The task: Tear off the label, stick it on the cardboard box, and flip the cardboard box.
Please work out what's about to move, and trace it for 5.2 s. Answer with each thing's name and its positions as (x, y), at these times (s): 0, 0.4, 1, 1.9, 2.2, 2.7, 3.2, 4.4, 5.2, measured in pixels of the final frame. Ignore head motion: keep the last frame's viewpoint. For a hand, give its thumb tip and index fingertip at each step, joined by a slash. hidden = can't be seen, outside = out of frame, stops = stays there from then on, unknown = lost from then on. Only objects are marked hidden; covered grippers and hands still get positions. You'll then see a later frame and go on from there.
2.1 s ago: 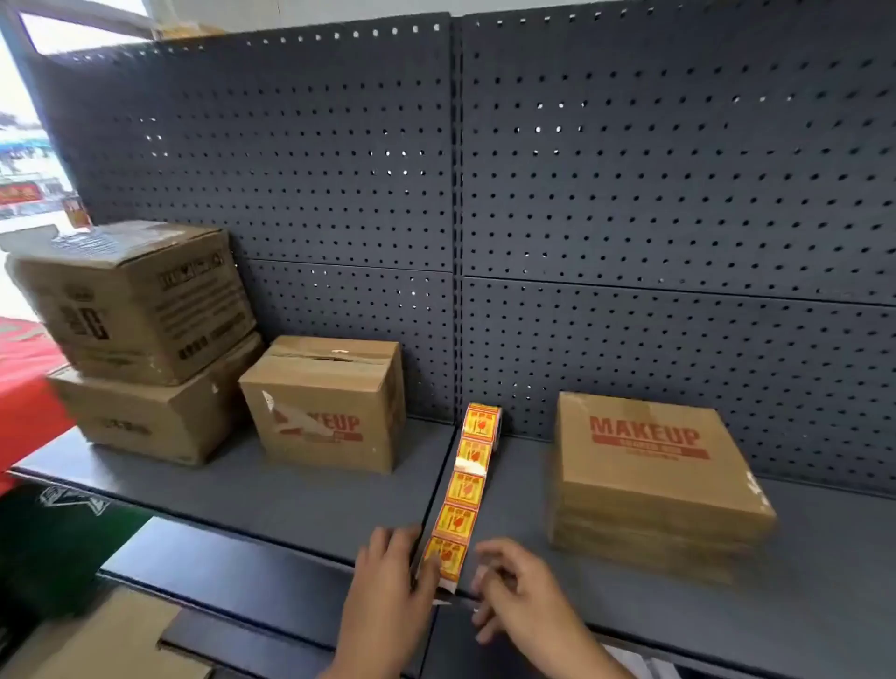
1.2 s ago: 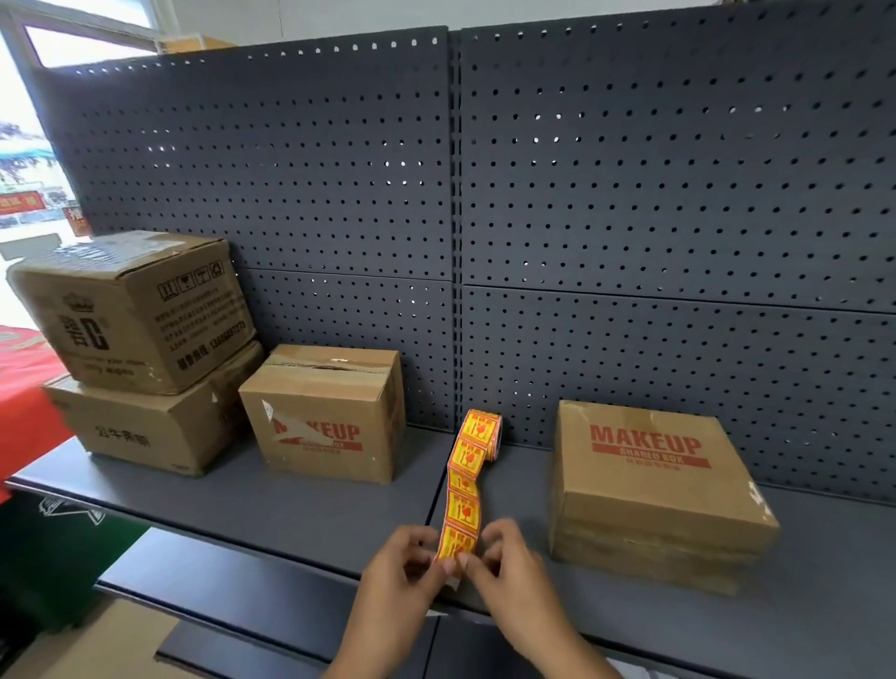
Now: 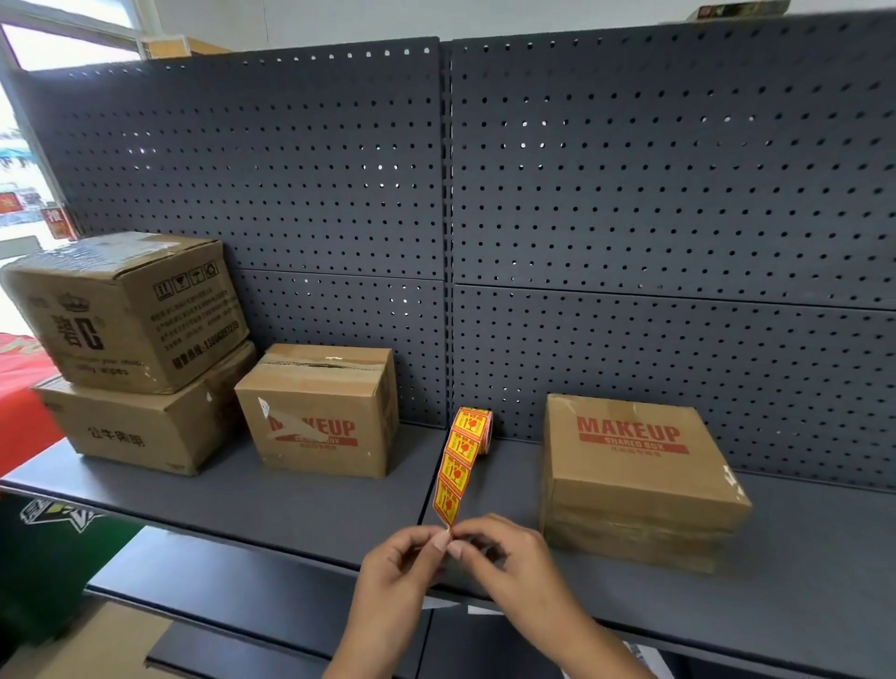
yellow and red fragile label: (448, 532) (453, 527) (487, 515) (493, 482) (510, 484) (573, 487) (710, 457) (721, 478) (720, 478)
yellow and red fragile label: (447, 501) (446, 504) (453, 500) hidden hidden (440, 518) stops
left hand: (443, 541)/(452, 543) (454, 536)/(464, 538) (413, 550)/(420, 555) (479, 497)/(481, 497) (489, 497)/(491, 496) (550, 493)/(550, 494) (698, 452)/(683, 466) (717, 471)/(703, 482) (719, 472)/(702, 480)
right hand: (453, 543)/(447, 532) (460, 531)/(452, 536) (506, 509)/(498, 515) (493, 521)/(492, 504) (540, 488)/(531, 489) (597, 492)/(595, 495) (737, 467)/(736, 451) (740, 481)/(744, 479) (735, 485)/(740, 480)

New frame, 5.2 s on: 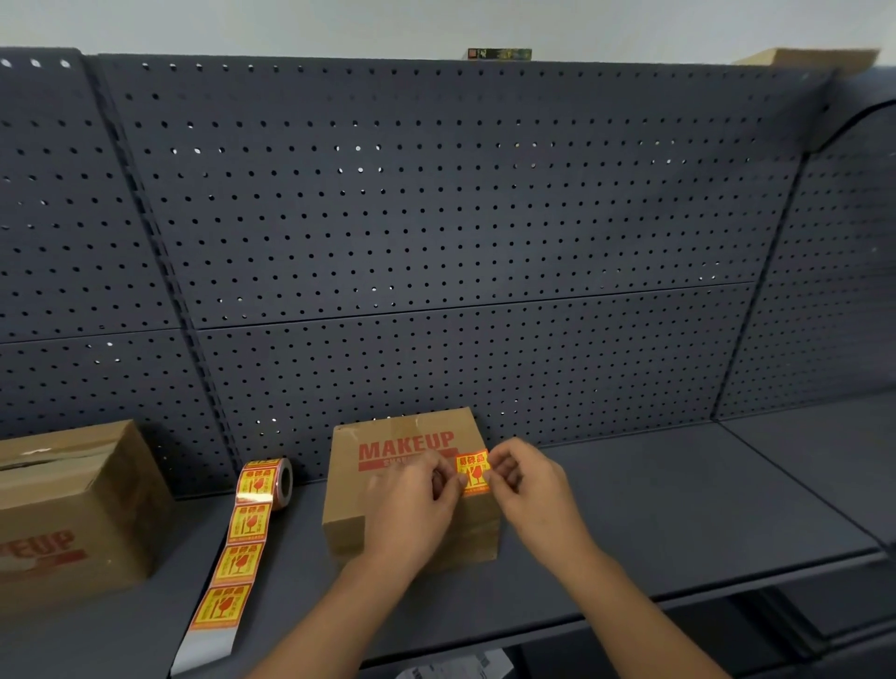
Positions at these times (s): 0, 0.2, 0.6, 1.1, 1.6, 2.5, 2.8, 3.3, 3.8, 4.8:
brown MAKEUP cardboard box with shipping label: (410, 487) (410, 487) (410, 487) (410, 487) (410, 487) (410, 487) (410, 487) (410, 487) (407, 494) (423, 458)
left hand: (469, 469)/(456, 481) (466, 468)/(455, 481) (466, 469)/(454, 482) (460, 471)/(453, 476) (456, 457)/(447, 465) (455, 447)/(444, 446) (462, 457)/(450, 444) (435, 466)/(444, 441) (339, 472)/(320, 463) (363, 494)/(380, 490)
right hand: (488, 475)/(489, 470) (476, 474)/(490, 465) (482, 474)/(494, 468) (476, 461)/(490, 478) (486, 458)/(493, 478) (478, 452)/(493, 475) (473, 454)/(493, 480) (493, 456)/(495, 494) (474, 441)/(466, 443) (443, 395)/(435, 394)

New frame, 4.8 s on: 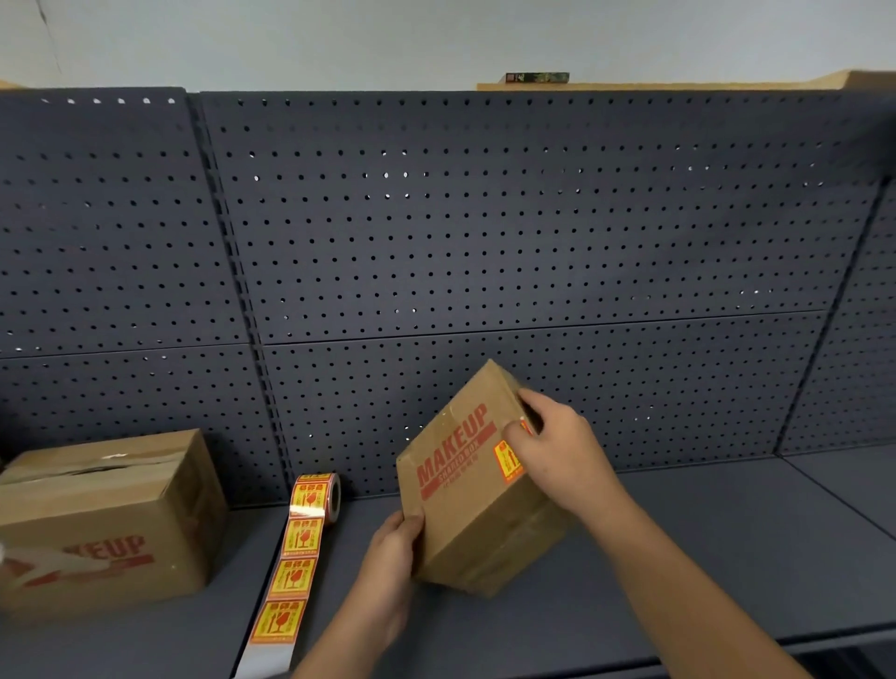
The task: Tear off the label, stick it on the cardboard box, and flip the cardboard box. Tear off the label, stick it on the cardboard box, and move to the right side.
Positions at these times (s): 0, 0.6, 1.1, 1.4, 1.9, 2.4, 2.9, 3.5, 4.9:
brown MAKEUP cardboard box with shipping label: (483, 483) (469, 498) (464, 501) (471, 501) (481, 476) (489, 515) (493, 517) (498, 511) (498, 511)
yellow and red fragile label: (279, 622) (279, 622) (279, 622) (279, 622) (279, 622) (279, 622) (279, 622) (280, 620) (278, 589)
left hand: (418, 515)/(434, 512) (414, 560)/(421, 546) (395, 465)/(403, 453) (443, 438)/(432, 443) (428, 451)/(453, 464) (390, 544)/(413, 544) (398, 553)/(413, 537) (310, 604)/(285, 605) (275, 623)/(262, 609)
right hand: (508, 420)/(499, 418) (399, 478)/(420, 417) (459, 409)/(465, 383) (508, 445)/(505, 459) (483, 421)/(495, 403) (388, 537)/(435, 512) (397, 545)/(439, 522) (381, 526)/(383, 497) (282, 609)/(275, 600)

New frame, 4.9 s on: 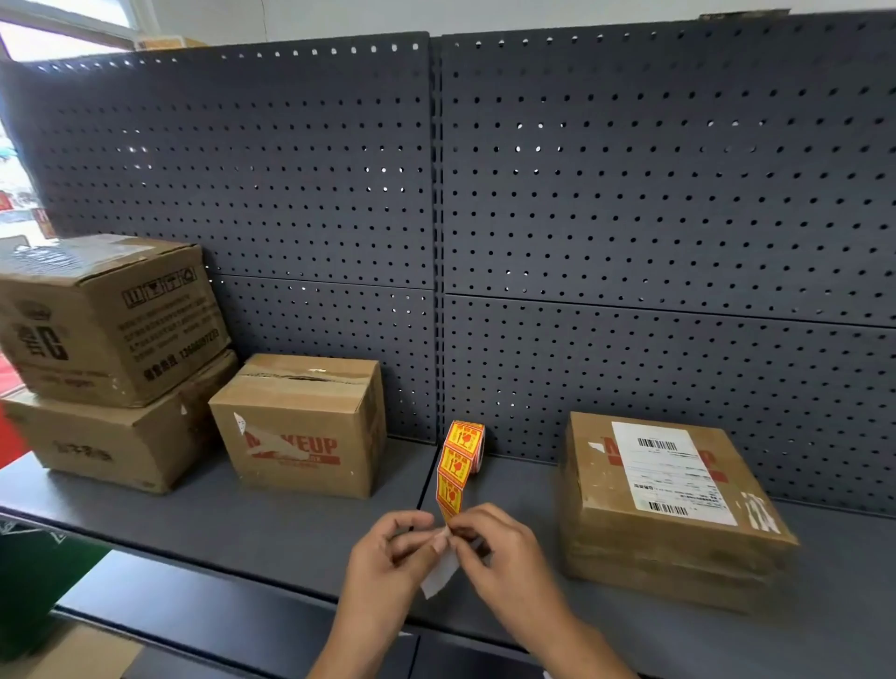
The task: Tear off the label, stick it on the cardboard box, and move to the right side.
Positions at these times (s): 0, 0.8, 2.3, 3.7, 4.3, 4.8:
yellow and red fragile label: (449, 518) (442, 503) (446, 502) (447, 508) (461, 510) (503, 476)
left hand: (443, 547)/(431, 531) (429, 529)/(434, 511) (441, 509)/(441, 498) (438, 512)/(437, 501) (418, 522)/(417, 512) (440, 527)/(450, 515)
right hand: (450, 537)/(444, 527) (448, 517)/(446, 516) (449, 505)/(440, 508) (454, 503)/(444, 510) (479, 494)/(474, 501) (523, 468)/(520, 480)

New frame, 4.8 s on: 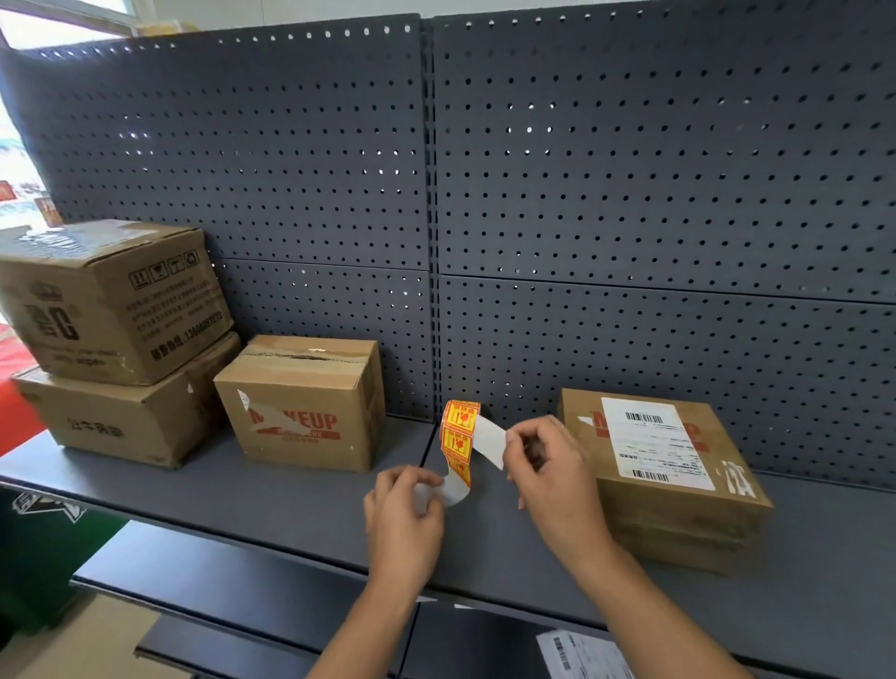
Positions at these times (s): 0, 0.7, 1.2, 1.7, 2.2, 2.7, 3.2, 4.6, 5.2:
yellow and red fragile label: (490, 441) (510, 448) (538, 445) (597, 442) (688, 428) (711, 438) (744, 447) (737, 475) (735, 476)
left hand: (434, 495)/(443, 484) (493, 452)/(495, 455) (522, 454)/(521, 454) (587, 438)/(577, 453) (680, 436)/(665, 441) (691, 437)/(687, 429) (731, 437)/(721, 440) (731, 464)/(715, 466) (725, 466)/(710, 468)
right hand: (512, 437)/(508, 448) (518, 461)/(516, 463) (558, 451)/(556, 455) (621, 453)/(621, 458) (716, 437)/(716, 442) (734, 438)/(735, 439) (765, 447)/(766, 453) (756, 470)/(763, 474) (752, 472)/(757, 475)

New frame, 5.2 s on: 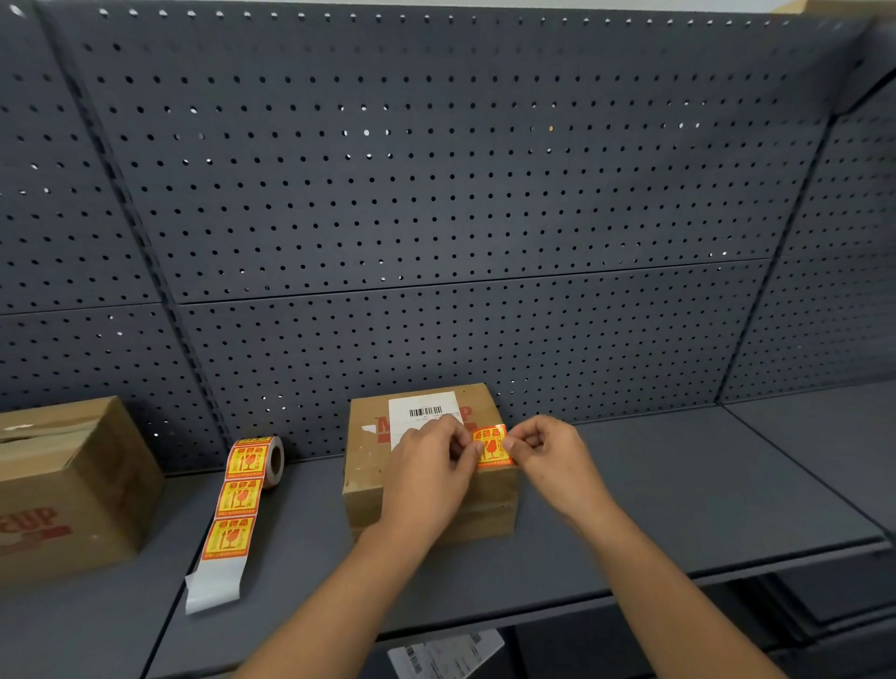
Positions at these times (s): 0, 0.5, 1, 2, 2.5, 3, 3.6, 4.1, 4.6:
left hand: (481, 440)/(469, 446) (478, 444)/(466, 450) (479, 448)/(467, 447) (466, 437)/(461, 428) (474, 425)/(462, 422) (476, 415)/(459, 412) (475, 423)/(464, 420) (471, 425)/(467, 421) (391, 409)/(397, 402)
right hand: (506, 439)/(509, 440) (487, 444)/(505, 443) (485, 454)/(510, 445) (510, 445)/(505, 456) (492, 428)/(509, 451) (480, 416)/(502, 448) (486, 424)/(503, 453) (499, 423)/(500, 452) (519, 418)/(512, 449)

